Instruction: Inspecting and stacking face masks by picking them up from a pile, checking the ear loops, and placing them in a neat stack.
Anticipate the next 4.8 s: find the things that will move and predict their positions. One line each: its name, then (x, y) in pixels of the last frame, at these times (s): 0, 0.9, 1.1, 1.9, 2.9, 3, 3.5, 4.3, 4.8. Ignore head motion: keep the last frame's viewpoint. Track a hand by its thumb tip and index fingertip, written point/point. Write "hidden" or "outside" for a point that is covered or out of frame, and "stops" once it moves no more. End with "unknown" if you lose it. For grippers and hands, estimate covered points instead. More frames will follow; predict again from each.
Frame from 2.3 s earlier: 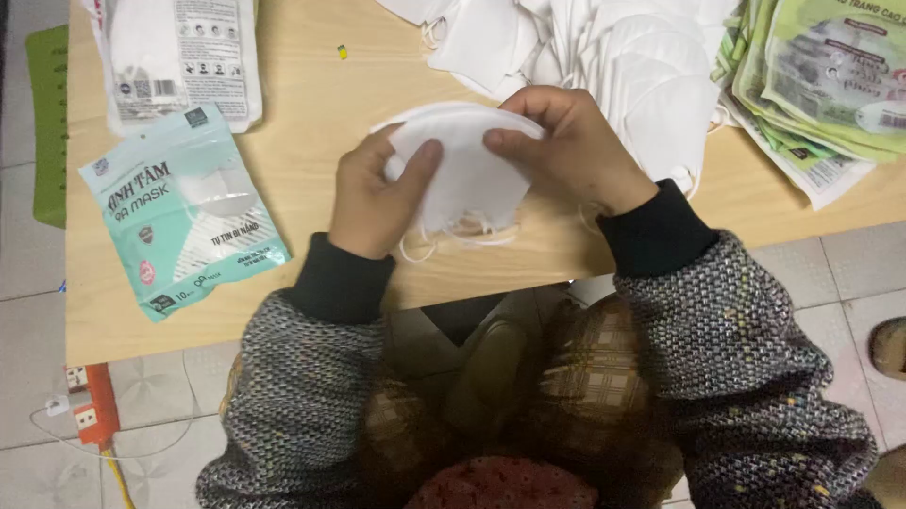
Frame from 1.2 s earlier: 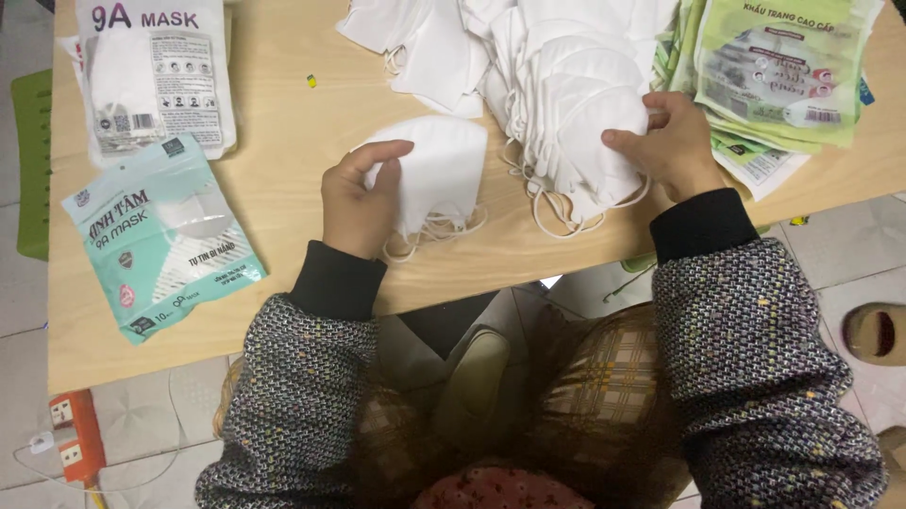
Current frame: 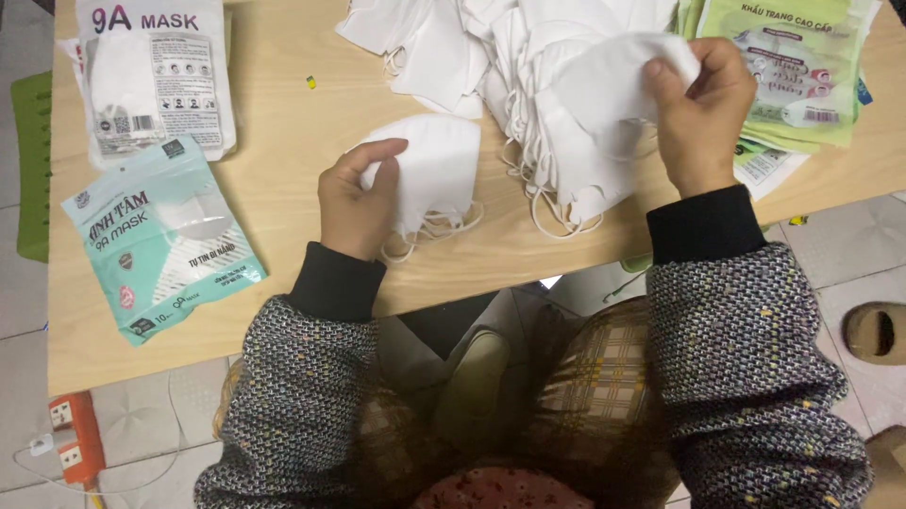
stack of white face masks: (425, 173) (432, 182) (431, 182) (430, 181) (433, 190) (430, 187) (426, 184) (449, 198) (411, 174)
white face mask: (616, 82) (438, 160) (435, 168) hidden hidden hidden hidden hidden hidden
white face mask: hidden (588, 140) (584, 140) (585, 144) (436, 182) (433, 179) hidden hidden hidden
white face mask: hidden hidden hidden hidden (573, 143) (571, 136) (514, 165) (460, 194) (412, 168)
white face mask: hidden hidden hidden hidden hidden hidden hidden (595, 105) (573, 100)
left hand: (391, 161)/(403, 147) (399, 162)/(399, 162) (397, 168)/(391, 118) (400, 168)/(415, 156) (408, 171)/(422, 167) (399, 171)/(417, 163) (398, 151)/(411, 152) (423, 163)/(429, 162) (368, 144)/(370, 137)
right hand: (655, 63)/(679, 59) (585, 138)/(634, 77) (584, 138)/(629, 88) (599, 119)/(627, 114) (582, 119)/(593, 103) (591, 102)/(595, 90) (546, 124)/(554, 113) (475, 151)/(483, 149) (570, 124)/(597, 51)

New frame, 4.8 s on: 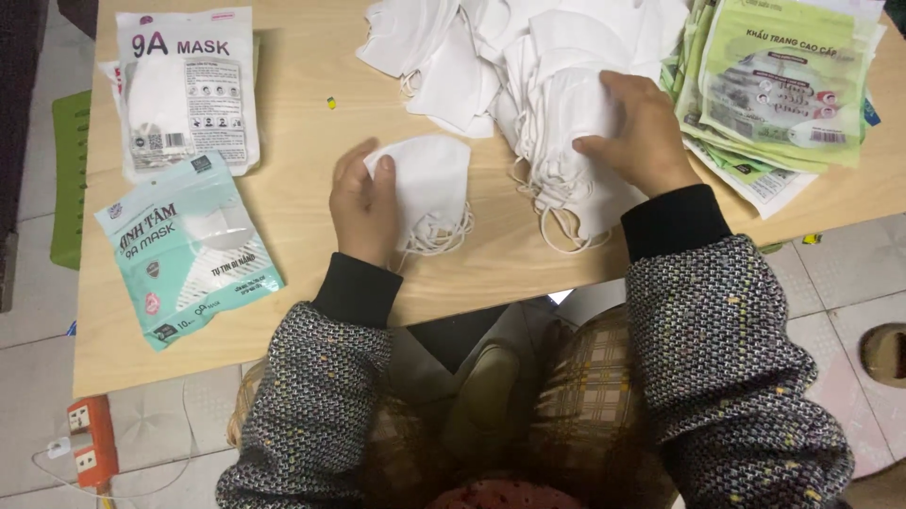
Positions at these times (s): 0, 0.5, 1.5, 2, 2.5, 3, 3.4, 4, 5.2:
stack of white face masks: (423, 189) (426, 192) (443, 196) (430, 188) (445, 183) (438, 179) (430, 177) (320, 165) (337, 169)
white face mask: (580, 120) (577, 137) (450, 190) hidden hidden hidden hidden hidden hidden
white face mask: hidden hidden (568, 131) (528, 156) (459, 256) (450, 251) (453, 186) (322, 160) (339, 166)
left hand: (383, 161)/(385, 154) (375, 168)/(380, 131) (405, 176)/(416, 161) (411, 161)/(414, 154) (410, 166)/(417, 164) (397, 165)/(403, 161) (401, 150)/(410, 160) (279, 164)/(191, 118) (296, 163)/(264, 128)
right hand: (578, 143)/(604, 74) (571, 126)/(601, 108) (567, 132)/(592, 99) (541, 153)/(552, 125) (552, 133)/(569, 102) (466, 256)/(472, 230) (482, 189)/(476, 173) (432, 205)/(437, 155) (432, 195)/(444, 151)

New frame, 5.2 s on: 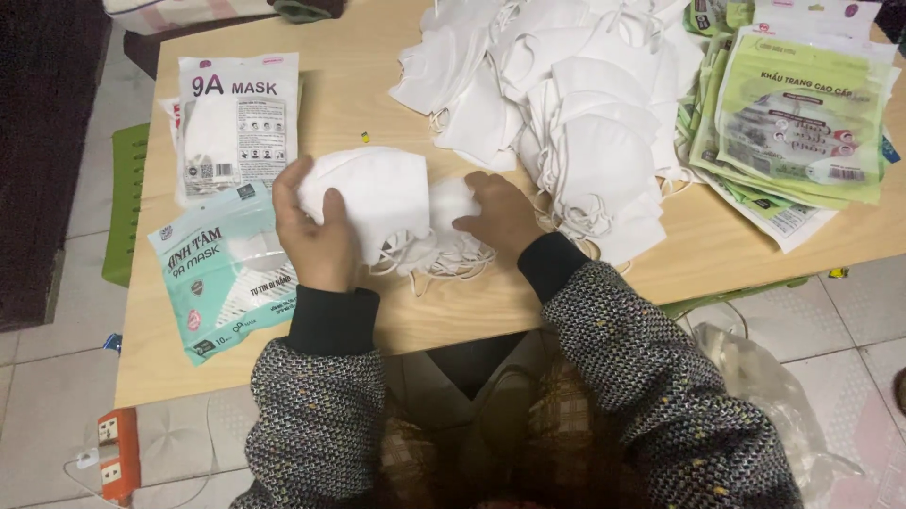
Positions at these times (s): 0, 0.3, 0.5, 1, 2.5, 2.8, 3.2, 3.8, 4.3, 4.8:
stack of white face masks: (368, 198) (356, 195) (354, 197) (380, 202) (393, 211) (405, 211) (361, 199) (397, 211) (489, 208) (468, 217)
white face mask: (453, 215) (452, 195) (446, 152) (387, 192) hidden hidden hidden hidden hidden hidden
white face mask: hidden hidden hidden (460, 224) (432, 169) (409, 204) (363, 192) hidden hidden hidden
white face mask: hidden hidden hidden hidden hidden hidden (438, 241) (460, 162) (493, 191) (508, 159)
left hand: (331, 192)/(304, 160) (315, 193)/(322, 173) (320, 183)/(318, 171) (342, 193)/(328, 169) (338, 179)/(352, 182) (369, 173)/(373, 183) (327, 183)/(321, 179) (368, 189)/(368, 174) (439, 171)/(459, 186) (432, 182)/(436, 184)
right hand: (455, 222)/(467, 180) (474, 172)/(482, 156) (482, 149)/(492, 139) (456, 174)/(467, 168) (488, 156)/(491, 142) (456, 187)/(455, 166) (442, 231)/(463, 193) (509, 169)/(507, 142) (536, 186)/(562, 186) (553, 157)/(566, 156)

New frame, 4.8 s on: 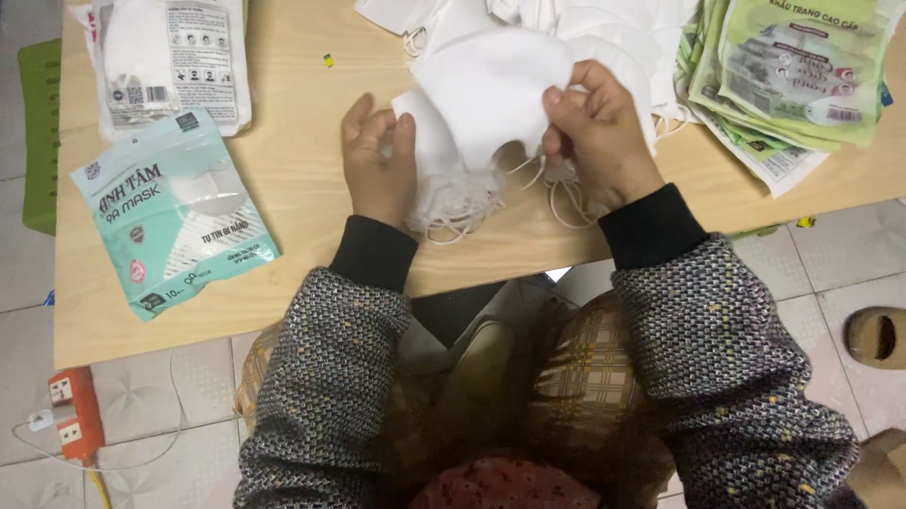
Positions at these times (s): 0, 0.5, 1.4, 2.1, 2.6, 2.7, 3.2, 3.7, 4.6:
white face mask: (493, 92) (441, 138) hidden hidden hidden hidden hidden hidden hidden
white face mask: hidden hidden (581, 109) (494, 141) (443, 161) (441, 162) (441, 157) hidden hidden
white face mask: hidden hidden hidden hidden (583, 107) (582, 108) (584, 91) (480, 135) hidden
white face mask: hidden hidden hidden hidden hidden hidden hidden (606, 76) (488, 141)
left hand: (405, 122)/(410, 124) (405, 134)/(381, 96) (408, 137)/(421, 122) (444, 123)/(445, 115) (423, 145)/(414, 126) (415, 152)/(362, 77) (412, 141)/(422, 129) (417, 101)/(450, 119) (418, 140)/(428, 105)
right hand: (543, 92)/(557, 92) (533, 102)/(531, 90) (606, 93)/(631, 77) (511, 127)/(528, 106) (586, 113)/(619, 73) (585, 113)/(616, 86) (628, 58)/(630, 52) (517, 103)/(523, 90) (529, 110)/(529, 107)

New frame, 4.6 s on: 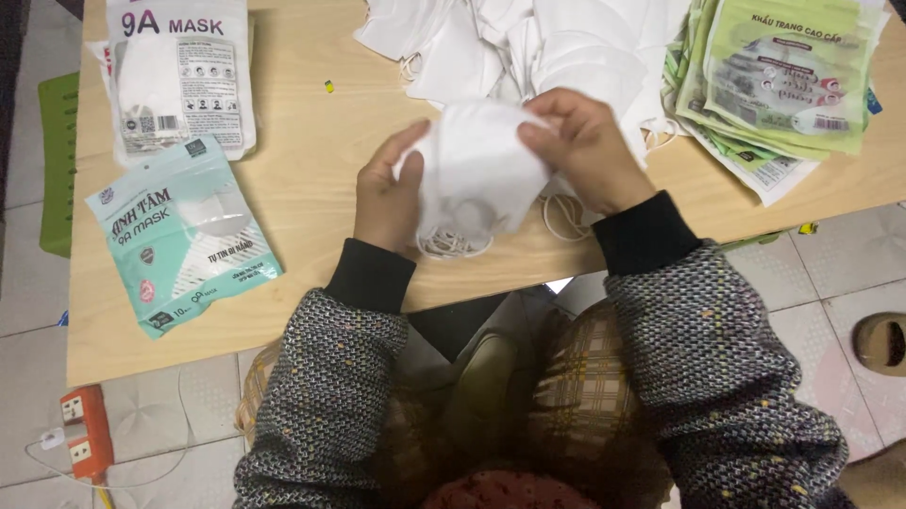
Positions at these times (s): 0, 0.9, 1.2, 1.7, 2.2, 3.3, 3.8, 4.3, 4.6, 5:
stack of white face masks: (453, 191) (446, 186) (446, 185) (445, 187) (449, 190) (439, 177) (443, 182) stops
white face mask: (484, 158) (449, 181) (448, 181) (447, 183) hidden hidden hidden hidden hidden hidden
white face mask: hidden (576, 116) (583, 114) (567, 117) (482, 143) (429, 138) (433, 158) hidden hidden hidden
white face mask: hidden hidden hidden hidden hidden (576, 102) (558, 93) (492, 132) (469, 143) (478, 127)
left hand: (417, 159)/(426, 126) (415, 170)/(434, 152) (415, 170)/(434, 154) (415, 168)/(434, 155) (431, 137)/(435, 138) (391, 146)/(398, 150) (395, 161)/(411, 143) (403, 128)/(440, 137) (398, 128)/(423, 128) (380, 125)/(414, 139)
right hand: (523, 129)/(522, 126) (570, 131)/(599, 112) (581, 132)/(636, 79) (605, 103)/(617, 100) (504, 131)/(527, 113) (579, 107)/(652, 52) (617, 62)/(623, 58) (551, 103)/(563, 94) (527, 115)/(528, 109) (534, 103)/(540, 104)

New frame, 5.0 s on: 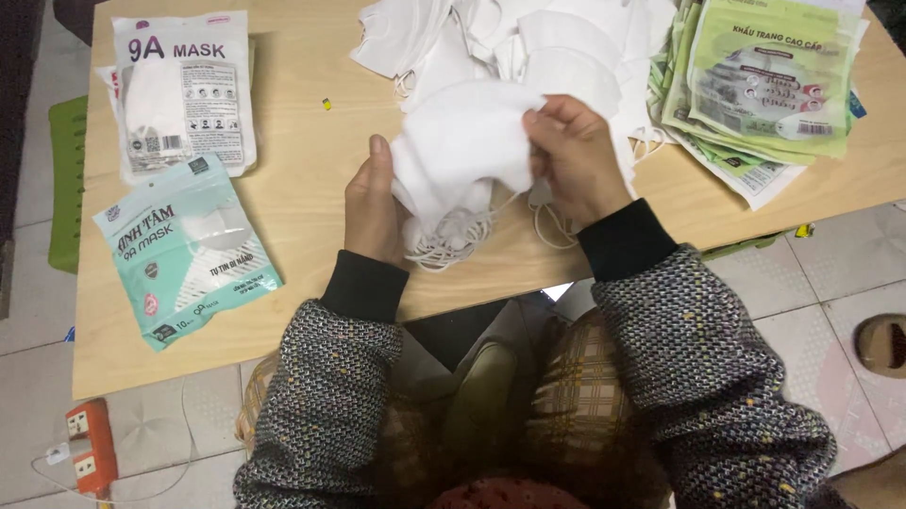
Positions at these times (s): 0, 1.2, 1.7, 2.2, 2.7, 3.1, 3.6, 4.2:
white face mask: (471, 139) (428, 169) hidden hidden hidden hidden hidden hidden
white face mask: hidden (578, 74) (455, 170) (431, 185) (432, 190) hidden hidden hidden
white face mask: hidden hidden (561, 93) (561, 93) (561, 98) (547, 87) (438, 174) (429, 173)
left hand: (376, 138)/(410, 151) (405, 167)/(415, 156) (427, 161)/(428, 166) (399, 182)/(396, 158) (395, 174)/(394, 162) (376, 159)/(386, 156) (405, 164)/(386, 142) (399, 169)/(411, 151)
right hand: (525, 115)/(531, 115) (601, 80)/(622, 76) (463, 171)/(472, 149) (554, 134)/(598, 78) (580, 107)/(605, 91) (574, 87)/(592, 77) (501, 137)/(505, 107) (600, 86)/(603, 85)

